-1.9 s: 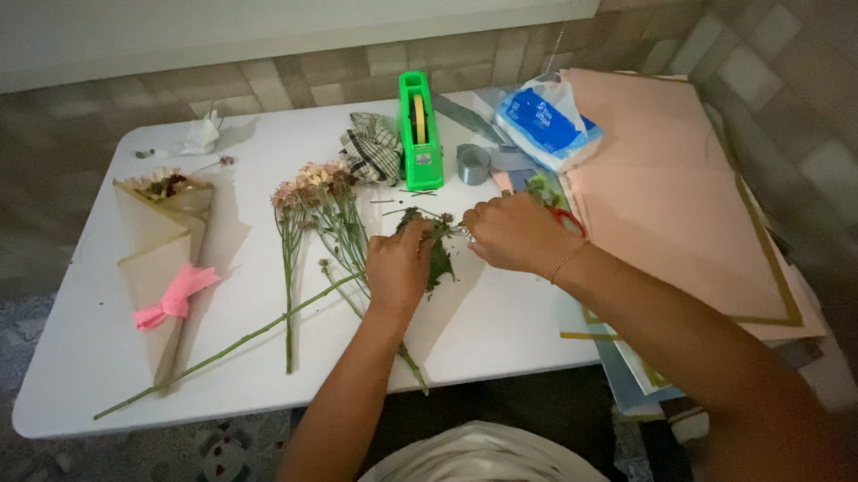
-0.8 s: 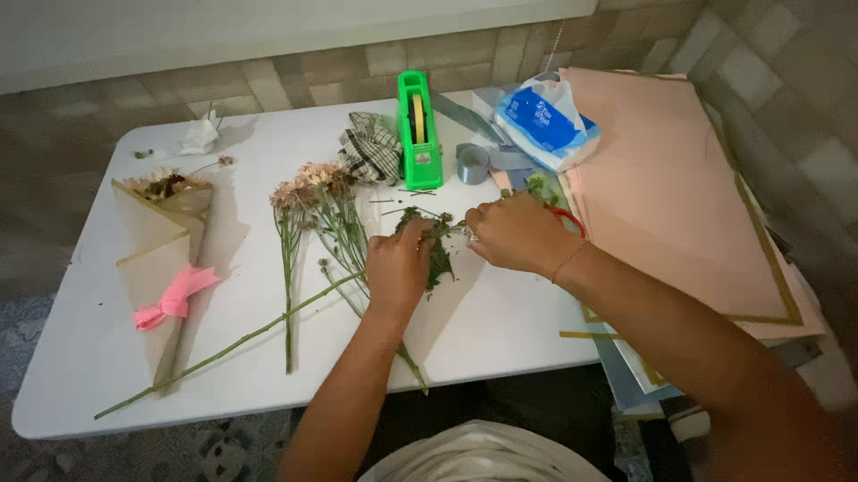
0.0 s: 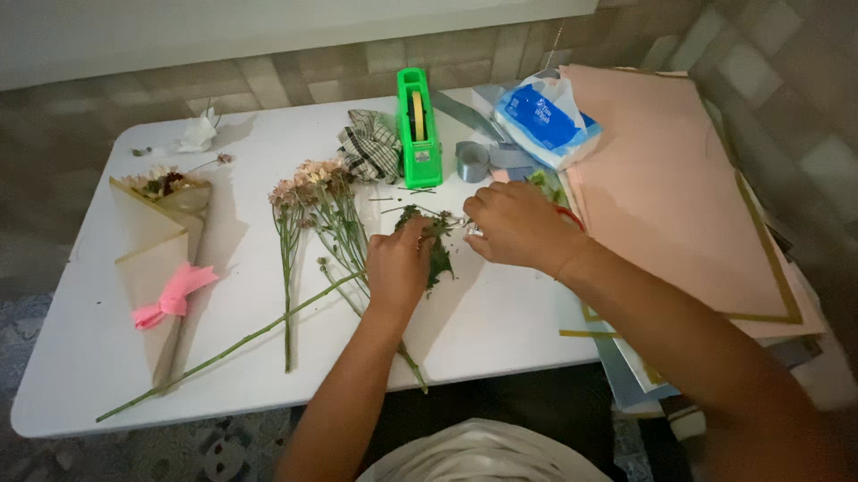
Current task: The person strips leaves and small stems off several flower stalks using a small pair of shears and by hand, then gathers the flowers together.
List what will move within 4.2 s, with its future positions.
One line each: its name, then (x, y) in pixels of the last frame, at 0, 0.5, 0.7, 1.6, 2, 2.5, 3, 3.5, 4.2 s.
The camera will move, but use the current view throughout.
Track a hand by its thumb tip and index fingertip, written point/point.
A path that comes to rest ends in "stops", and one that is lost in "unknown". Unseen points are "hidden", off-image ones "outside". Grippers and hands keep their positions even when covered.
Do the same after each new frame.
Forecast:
long green flower stalk with green buds: (335, 285) (334, 285) (334, 285) (336, 285) (309, 271) (393, 265) (392, 201) (312, 111) (241, 196)
small red-handled shears: (473, 230) (461, 238) (462, 238) (486, 217) (497, 208) (500, 232) (495, 224) (497, 263) (498, 236)
left hand: (430, 241)/(427, 225) (426, 242)/(426, 223) (428, 242)/(426, 223) (427, 242)/(413, 207) (425, 220)/(427, 217) (438, 196)/(439, 175) (398, 110)/(396, 90) (258, 4)/outside (256, 176)/(256, 163)
right hand: (470, 238)/(478, 219) (464, 245)/(475, 232) (464, 240)/(478, 233) (455, 204)/(464, 199) (484, 226)/(489, 197) (478, 217)/(478, 200) (468, 208)/(464, 191) (471, 260)/(461, 252) (486, 252)/(487, 234)

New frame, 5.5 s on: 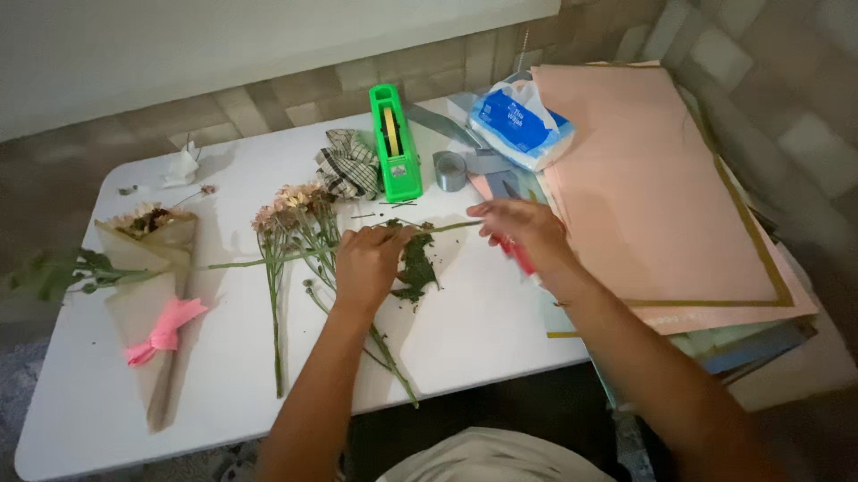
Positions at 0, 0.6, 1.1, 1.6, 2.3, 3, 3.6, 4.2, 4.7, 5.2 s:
long green flower stalk with green buds: (245, 264) (243, 270) (254, 274) (258, 276) (254, 278) (251, 289) stops
small red-handled shears: (509, 246) (512, 254) (506, 269) (488, 270) (483, 266) (477, 274) stops
left hand: (398, 243)/(409, 232) (398, 240)/(412, 229) (398, 241)/(409, 227) (387, 239)/(396, 235) (383, 241)/(395, 234) (458, 238)/(460, 232) (461, 236)/(460, 233) (450, 238)/(454, 238) stops
right hand: (496, 216)/(480, 208) (534, 227)/(492, 221) (518, 240)/(484, 245) (492, 244)/(472, 252) (483, 239)/(466, 251) (471, 255)/(461, 281) (477, 255)/(469, 284) (476, 263)/(462, 262) (476, 257)/(470, 285) (480, 266)/(465, 272)

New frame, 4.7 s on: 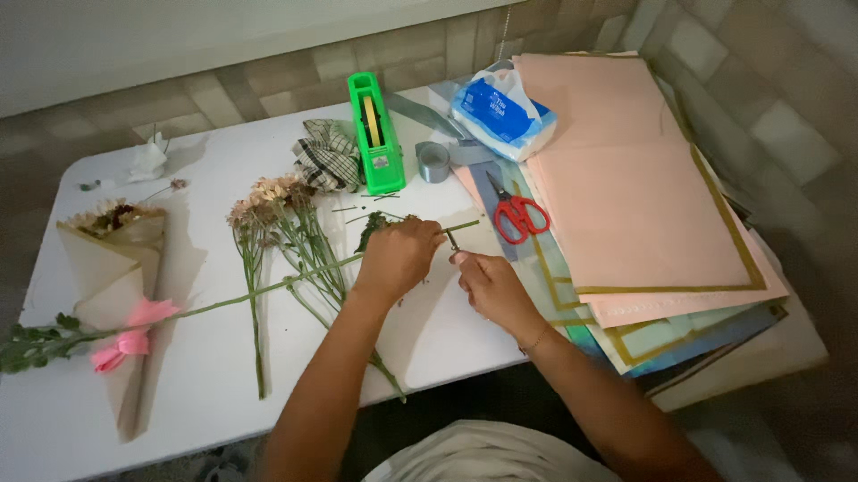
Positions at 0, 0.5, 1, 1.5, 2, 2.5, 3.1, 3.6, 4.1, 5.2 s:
long green flower stalk with green buds: (231, 300) (231, 294) (232, 291) (231, 297) (226, 299) (217, 303) (210, 306) (209, 307) (213, 311) (216, 328)
small red-handled shears: (464, 270) (466, 272) (466, 278) (465, 277) (461, 275) (463, 280) (456, 280) stops
left hand: (437, 236)/(433, 234) (436, 235)/(439, 236) (426, 231)/(434, 231) (430, 231)/(439, 233) (428, 236)/(433, 238) (424, 238)/(431, 237) (420, 245)/(427, 239) (414, 249)/(420, 241) (411, 253)/(419, 243) (423, 249)/(428, 249)
right hand: (460, 252)/(454, 280) (465, 261)/(449, 268) (463, 258)/(449, 268) (457, 258)/(449, 284) (459, 262)/(445, 274) (462, 261)/(444, 274) (453, 268)/(444, 287) (447, 264)/(448, 300) stops

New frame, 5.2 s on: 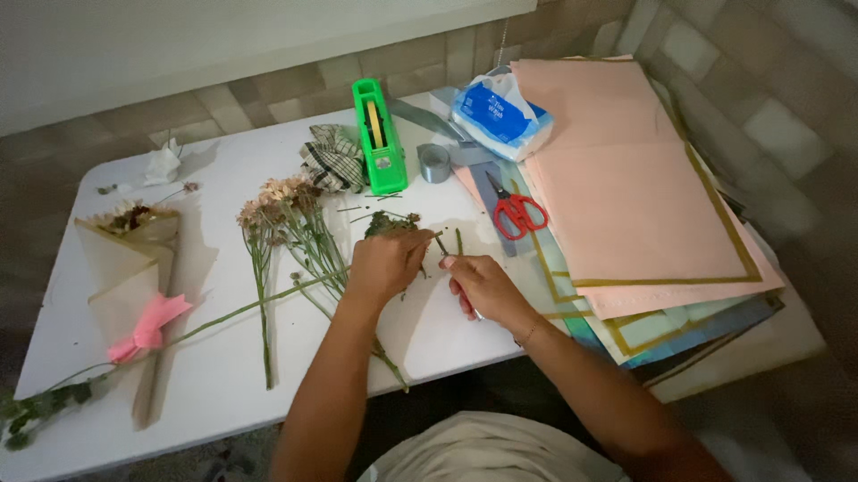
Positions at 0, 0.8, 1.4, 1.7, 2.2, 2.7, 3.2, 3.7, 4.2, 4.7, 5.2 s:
left hand: (425, 243)/(430, 243) (423, 242)/(422, 242) (413, 237)/(417, 236) (412, 238)/(412, 250) (412, 239)/(411, 254) (413, 242)/(408, 254) (412, 237)/(404, 260) (413, 242)/(413, 248) (414, 239)/(417, 238) (418, 240)/(415, 246) (417, 241)/(403, 263)

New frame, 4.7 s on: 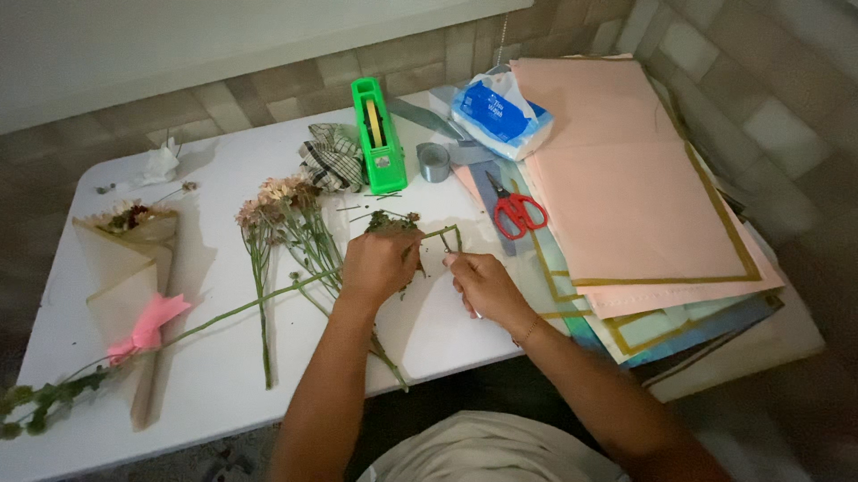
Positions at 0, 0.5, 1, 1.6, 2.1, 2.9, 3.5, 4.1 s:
long green flower stalk with green buds: (231, 312) (230, 312) (232, 314) (233, 311) (230, 307) (227, 292) (224, 289) (224, 304)
left hand: (418, 239)/(415, 245) (416, 240)/(402, 262) (417, 238)/(420, 235) (419, 239)/(422, 236) (413, 240)/(422, 236) (415, 238)/(425, 240) (412, 236)/(423, 237) (401, 232)/(415, 234)
right hand: (449, 257)/(452, 287) (449, 250)/(450, 283) (451, 254)/(446, 278) (453, 256)/(448, 278) (450, 244)/(446, 279) (456, 260)/(445, 267) stops

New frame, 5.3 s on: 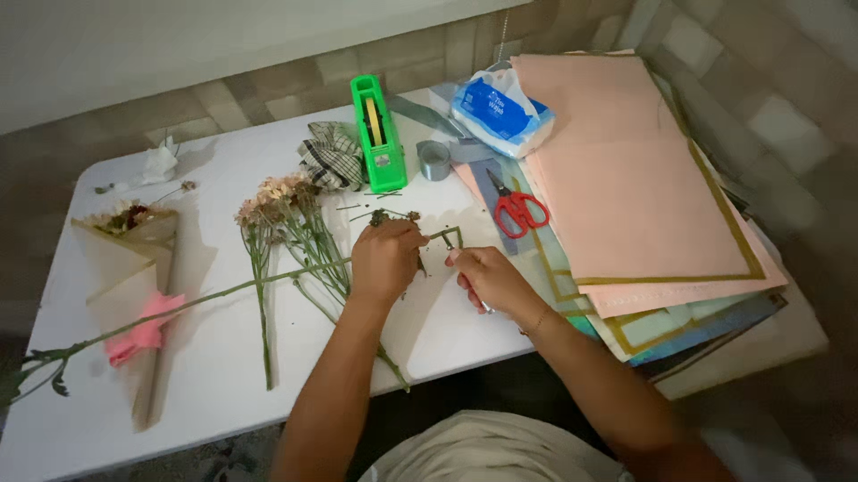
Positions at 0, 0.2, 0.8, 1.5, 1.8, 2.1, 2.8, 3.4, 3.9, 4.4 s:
long green flower stalk with green buds: (225, 291) (225, 292) (220, 291) (214, 266) (212, 262) (214, 258) (213, 286) (212, 274) (221, 284) (224, 287)
small red-handled shears: (464, 272) (464, 272) (464, 274) (467, 270) (466, 270) (465, 270) (478, 248) (471, 230) (476, 262) (468, 265)
left hand: (414, 239)/(426, 243) (414, 242)/(425, 243) (411, 242)/(420, 245) (416, 244)/(425, 250) (415, 241)/(422, 250) (412, 241)/(423, 251) (422, 240)/(434, 246) (426, 235)/(433, 240) (404, 232)/(415, 232) (409, 228)/(414, 230)
right hand: (451, 250)/(455, 281) (452, 253)/(453, 279) (457, 251)/(446, 268) (455, 265)/(454, 271) (456, 267)/(455, 275) (455, 264)/(461, 287) (455, 249)/(464, 235) (447, 237)/(456, 218) (477, 238)/(458, 240) (460, 250)/(448, 241)

